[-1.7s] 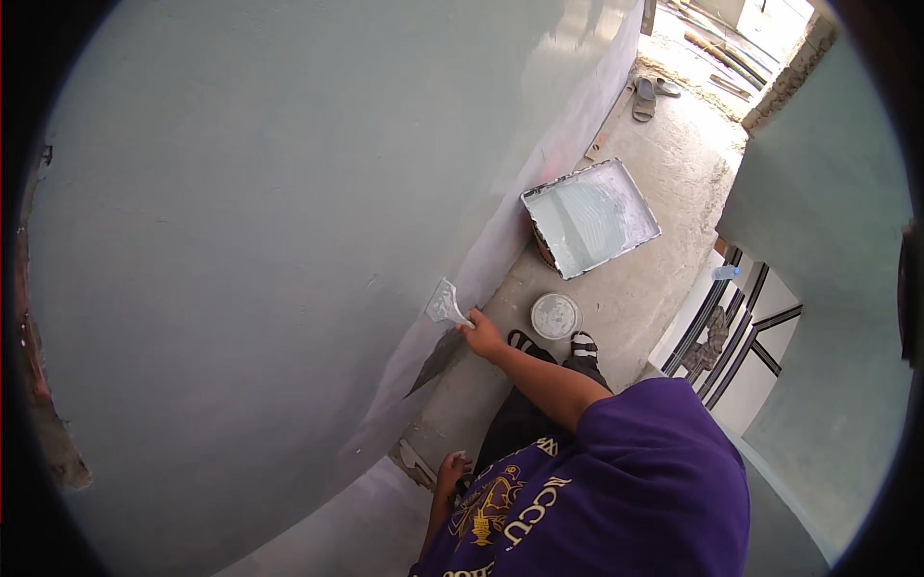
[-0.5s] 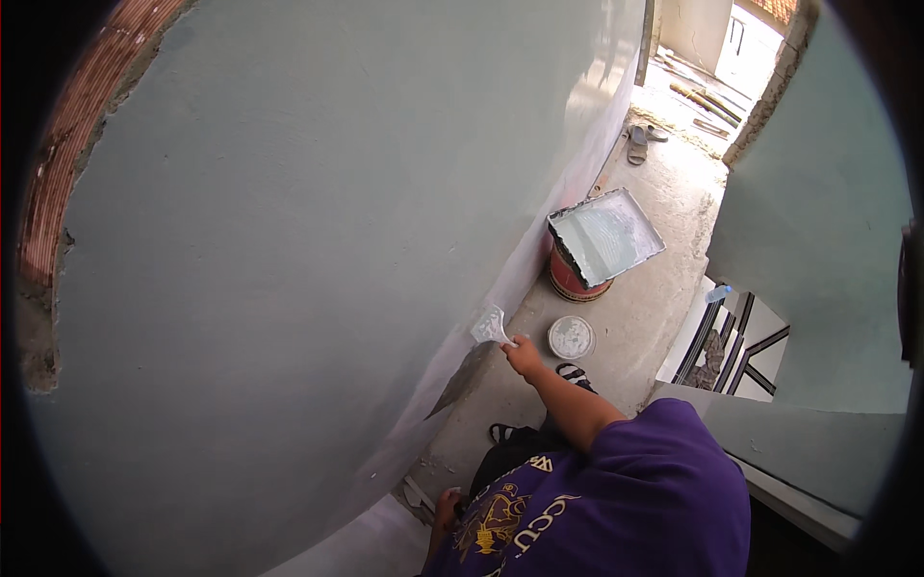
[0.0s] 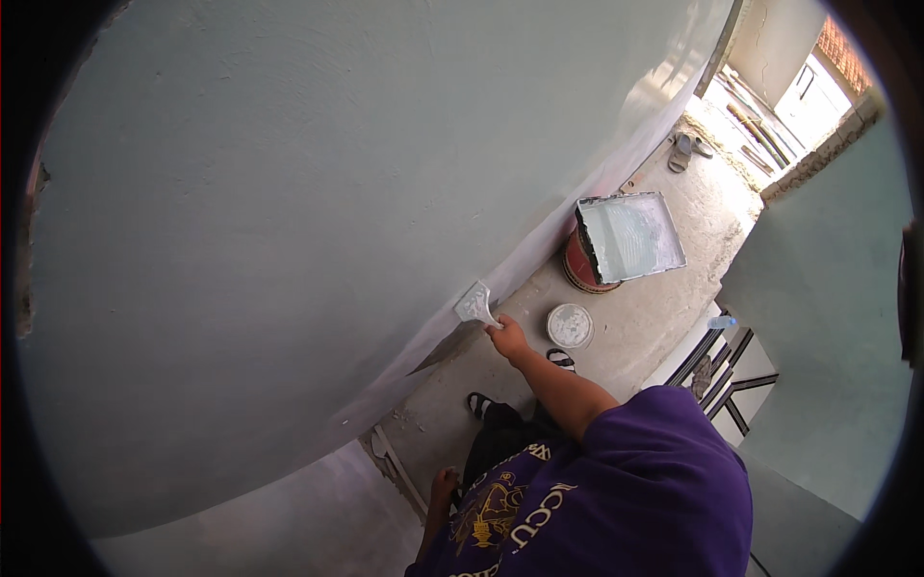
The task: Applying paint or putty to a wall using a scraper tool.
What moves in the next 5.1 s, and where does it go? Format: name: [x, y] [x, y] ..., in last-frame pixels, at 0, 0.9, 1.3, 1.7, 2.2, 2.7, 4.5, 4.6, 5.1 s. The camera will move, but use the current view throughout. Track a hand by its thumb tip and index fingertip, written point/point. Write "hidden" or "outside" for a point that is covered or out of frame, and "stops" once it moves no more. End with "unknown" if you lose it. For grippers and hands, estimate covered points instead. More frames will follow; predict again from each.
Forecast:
wide paint brush: [476, 306] [470, 313] [464, 317] [473, 308] [456, 319] [423, 429] [303, 484] [300, 483] [321, 518]
left hand: [458, 469]/[458, 467] [463, 482]/[467, 482] [466, 481]/[469, 485] [475, 470]/[481, 476] [502, 469]/[499, 471] [502, 472]/[502, 473] [517, 513]/[523, 512] [518, 515]/[524, 514] [502, 523]/[505, 518]
right hand: [489, 325]/[496, 328] [477, 337]/[484, 339] [476, 340]/[482, 340] [481, 326]/[490, 325] [474, 338]/[481, 336] [460, 424]/[464, 422] [323, 479]/[328, 480] [323, 484]/[328, 486] [331, 512]/[337, 513]

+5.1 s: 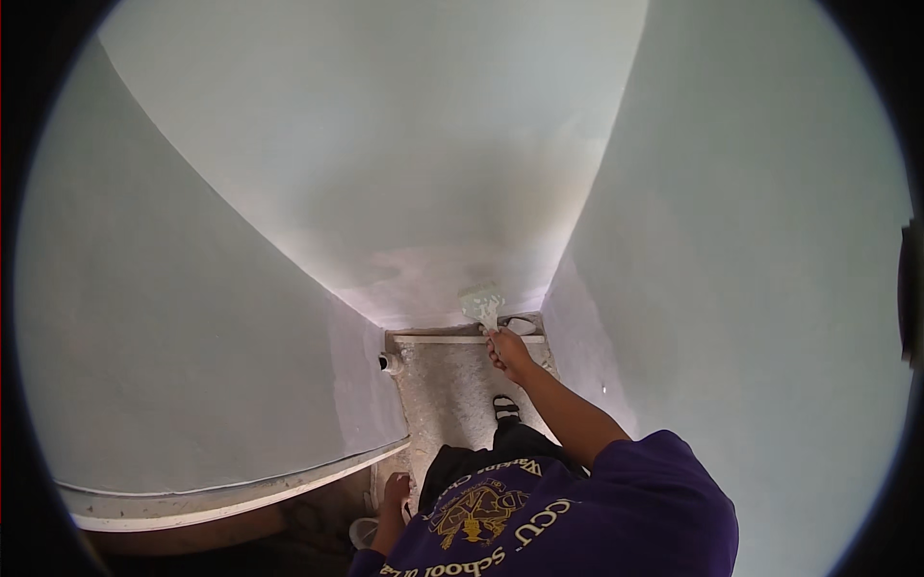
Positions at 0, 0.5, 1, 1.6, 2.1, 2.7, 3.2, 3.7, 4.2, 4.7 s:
wide paint brush: [485, 309] [418, 295] [401, 287] [378, 277] [387, 270] [411, 280] [431, 277] [432, 253] [426, 264] [432, 241]
left hand: [407, 476]/[412, 481] [441, 521]/[445, 523] [432, 524]/[433, 524] [423, 534]/[423, 533] [406, 524]/[412, 525] [401, 512]/[406, 514] [404, 519]/[409, 519] stops
right hand: [491, 332]/[487, 335] [423, 317]/[420, 321] [396, 307]/[396, 315] [380, 293]/[385, 298] [383, 291]/[381, 303] [412, 295]/[407, 305] [428, 294]/[432, 302] [429, 280]/[425, 289] [425, 282]/[423, 294] [429, 270]/[429, 286]

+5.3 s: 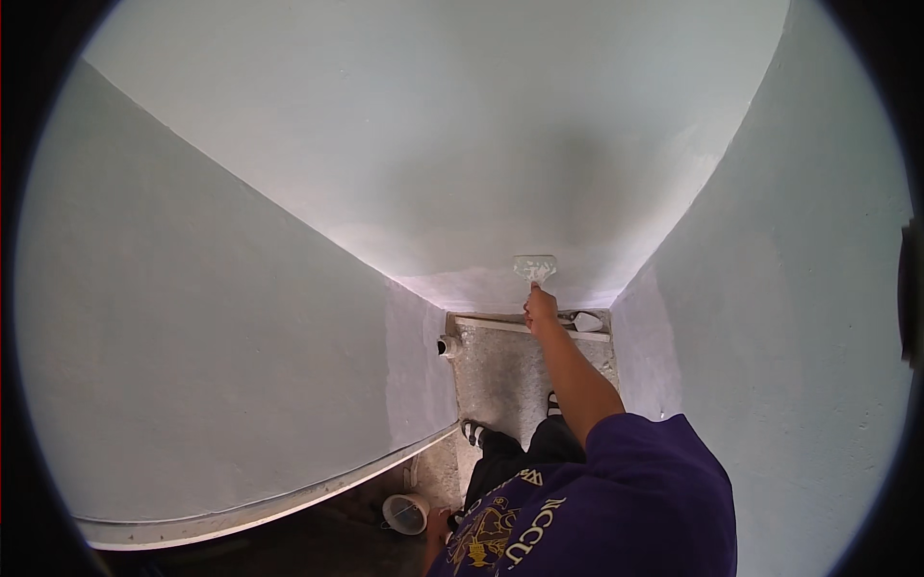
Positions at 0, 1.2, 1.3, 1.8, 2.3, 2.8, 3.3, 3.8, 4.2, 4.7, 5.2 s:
wide paint brush: [536, 270] [550, 252] [550, 270] [603, 238] [597, 242] [660, 159] [660, 231] [605, 176] [575, 197] [565, 248] [492, 202]
left hand: [453, 514]/[451, 511] [456, 498]/[459, 494] [455, 493]/[456, 489] [469, 491]/[465, 484] [458, 452]/[462, 451] [472, 450]/[468, 447] [453, 422]/[450, 418] [449, 429]/[445, 424] [439, 441]/[434, 437] [454, 432]/[449, 431] [474, 481]/[473, 484]
right hand: [535, 283]/[530, 301] [556, 276]/[552, 287] [557, 290]/[559, 298] [603, 266]/[596, 285] [597, 263]/[592, 281] [666, 204]/[652, 225] [664, 243]/[657, 263] [609, 212]/[599, 237] [589, 226]/[577, 250] [575, 266]/[567, 286] [504, 240]/[501, 262]

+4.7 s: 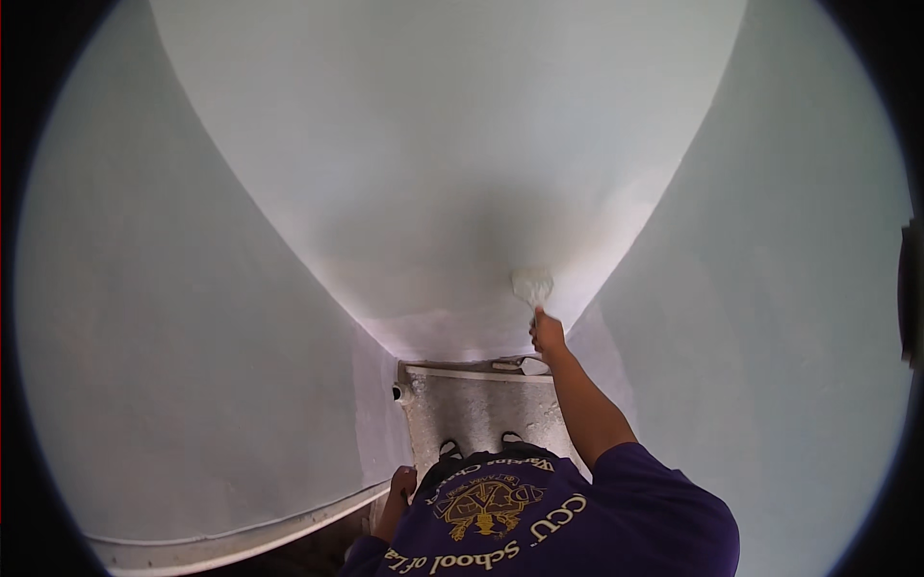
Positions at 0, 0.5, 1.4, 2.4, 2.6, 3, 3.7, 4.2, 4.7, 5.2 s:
wide paint brush: [534, 290] [487, 245] [401, 545] outside outside outside outside outside outside outside
left hand: [422, 472]/[415, 472] [445, 520]/[443, 523] outside outside outside outside outside outside outside outside
right hand: [543, 305]/[536, 323] [496, 277]/[491, 296] [420, 540]/[434, 540] outside outside outside outside outside outside outside

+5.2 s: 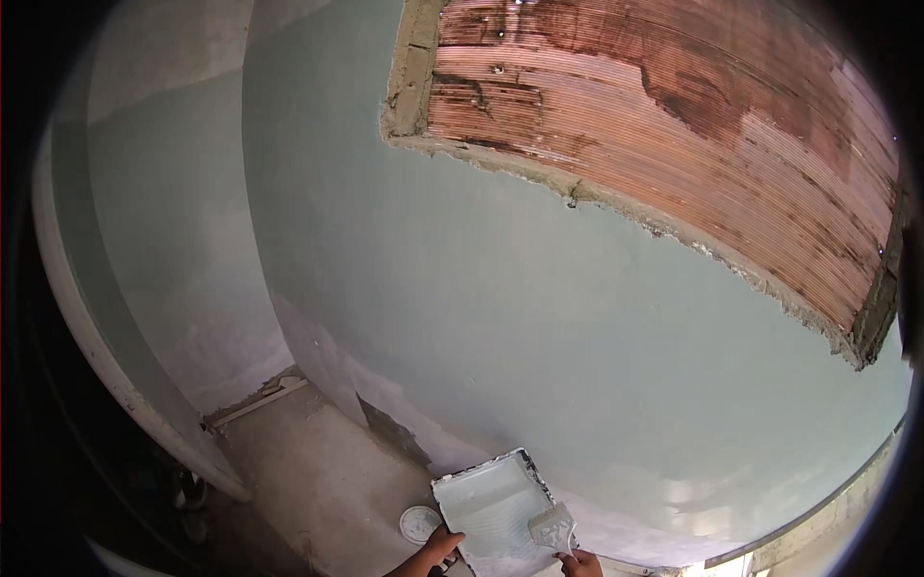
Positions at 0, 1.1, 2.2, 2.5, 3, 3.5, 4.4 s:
wide paint brush: [554, 531] [521, 485] [496, 465] [506, 461] [531, 461] [517, 479] [573, 489]
paint tray: [498, 514] [516, 510] [501, 493] [514, 481] [541, 479] [544, 482] [586, 478]
left hand: [464, 536]/[464, 528] [469, 537]/[468, 520] [463, 533]/[455, 512] [469, 528]/[460, 510] [482, 531]/[467, 513] [475, 537]/[457, 519] [470, 519]/[462, 501]
right hand: [565, 554]/[559, 556] [549, 503]/[550, 485] [524, 482]/[522, 467] [532, 479]/[531, 464] [555, 477]/[554, 462] [544, 490]/[537, 477] [590, 505]/[583, 508]

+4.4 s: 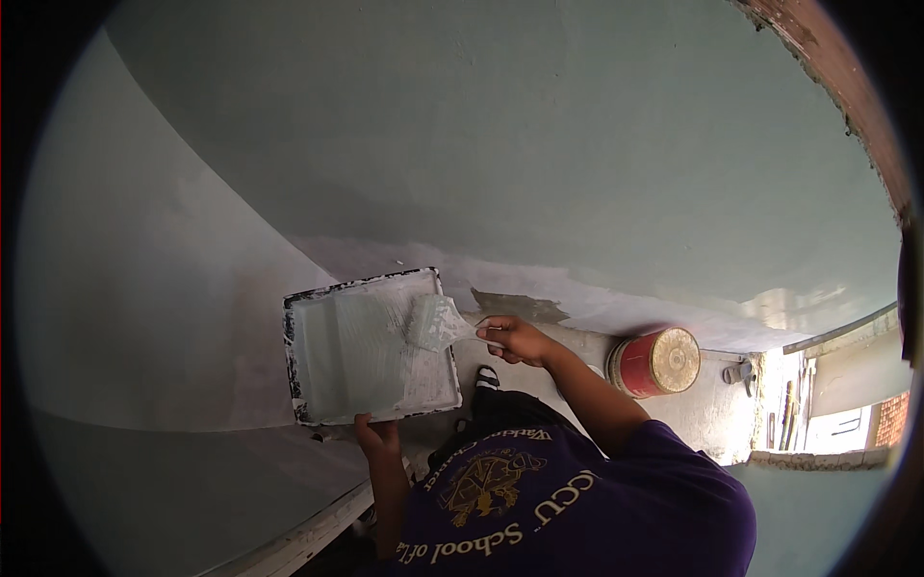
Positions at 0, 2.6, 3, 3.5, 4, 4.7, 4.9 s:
wide paint brush: [445, 325] [564, 307] [550, 301] [556, 297] [533, 293] [516, 284] [486, 285]
paint tray: [371, 348] [301, 325] [310, 327] [307, 332] [304, 324] stops
left hand: [369, 413]/[365, 394] [322, 355]/[303, 358] [330, 360]/[321, 362] [320, 365]/[312, 366] [300, 358]/[312, 355] [287, 358]/[295, 356] [286, 359]/[283, 361]
right hand: [484, 333]/[481, 337] [549, 331]/[560, 319] [534, 329]/[543, 314] [540, 326]/[554, 310] [514, 318]/[530, 305] [493, 304]/[510, 293] [478, 314]/[492, 299]

